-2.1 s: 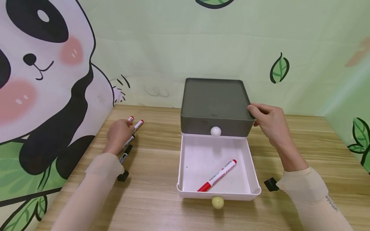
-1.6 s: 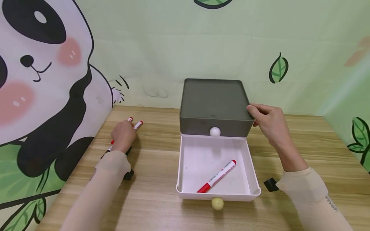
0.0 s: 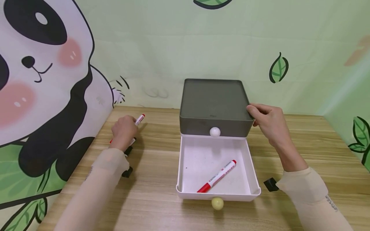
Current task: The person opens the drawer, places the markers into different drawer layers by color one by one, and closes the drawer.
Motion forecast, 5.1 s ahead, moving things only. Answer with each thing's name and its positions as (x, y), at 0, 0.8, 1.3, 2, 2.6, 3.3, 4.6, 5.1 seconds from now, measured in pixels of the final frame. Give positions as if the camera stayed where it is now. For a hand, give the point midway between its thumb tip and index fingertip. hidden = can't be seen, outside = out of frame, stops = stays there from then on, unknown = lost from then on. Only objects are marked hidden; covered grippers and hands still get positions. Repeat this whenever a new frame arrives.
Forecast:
white marker with red cap: (134, 126) (130, 118) (123, 109) (116, 104) (123, 110) (136, 120) (174, 145) (189, 152)
left hand: (137, 124) (135, 117) (128, 109) (122, 104) (129, 110) (143, 117) (177, 144) (190, 149)

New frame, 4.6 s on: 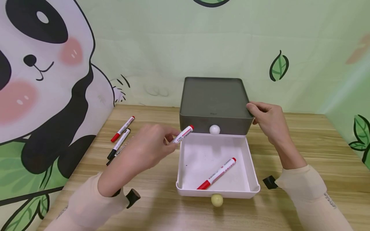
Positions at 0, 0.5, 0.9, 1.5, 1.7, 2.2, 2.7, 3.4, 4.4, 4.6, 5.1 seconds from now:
white marker with red cap: (174, 142) (189, 150) (196, 155) (207, 175) stops
left hand: (176, 141) (190, 147) (199, 151) (200, 149) (197, 147) (183, 141) (166, 131) (141, 122) (118, 116) stops

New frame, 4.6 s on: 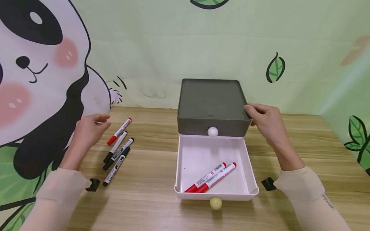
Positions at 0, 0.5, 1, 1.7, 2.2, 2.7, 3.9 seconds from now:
white marker with red cap: (119, 132) (119, 132) (119, 132) (119, 131) (119, 131) (116, 130) (120, 121)
left hand: (113, 119) (113, 121) (116, 126) (120, 133) (120, 134) (117, 133) (118, 127)

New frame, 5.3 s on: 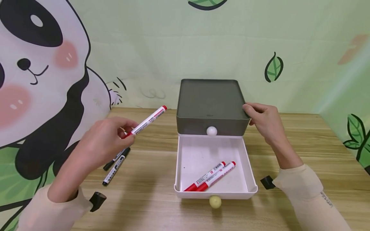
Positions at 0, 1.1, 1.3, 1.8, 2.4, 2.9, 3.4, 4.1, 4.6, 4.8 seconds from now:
white marker with red cap: (145, 123) (190, 143) (194, 147) (198, 168) (203, 171) stops
left hand: (138, 133) (176, 149) (180, 153) (188, 156) (188, 158) (197, 174) (210, 197) (214, 198) (215, 195) (215, 192)

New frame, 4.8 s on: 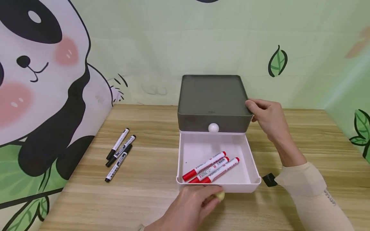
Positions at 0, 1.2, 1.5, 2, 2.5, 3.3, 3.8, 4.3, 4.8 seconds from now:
white drawer with yellow knob: (217, 162) (214, 146) (213, 143) (212, 140) stops
left hand: (217, 190) (211, 156) (211, 150) (210, 143) (210, 140) (204, 146) (205, 151) (208, 151) (208, 155)

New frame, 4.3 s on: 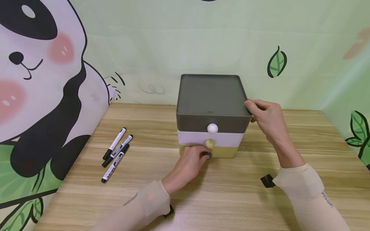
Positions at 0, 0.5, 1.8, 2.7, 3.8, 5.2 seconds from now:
yellow drawer with gray knob: (209, 152) (209, 154) (210, 173) (211, 176) stops
left hand: (206, 151) (207, 155) (209, 194) (208, 199) (165, 160) (119, 149)

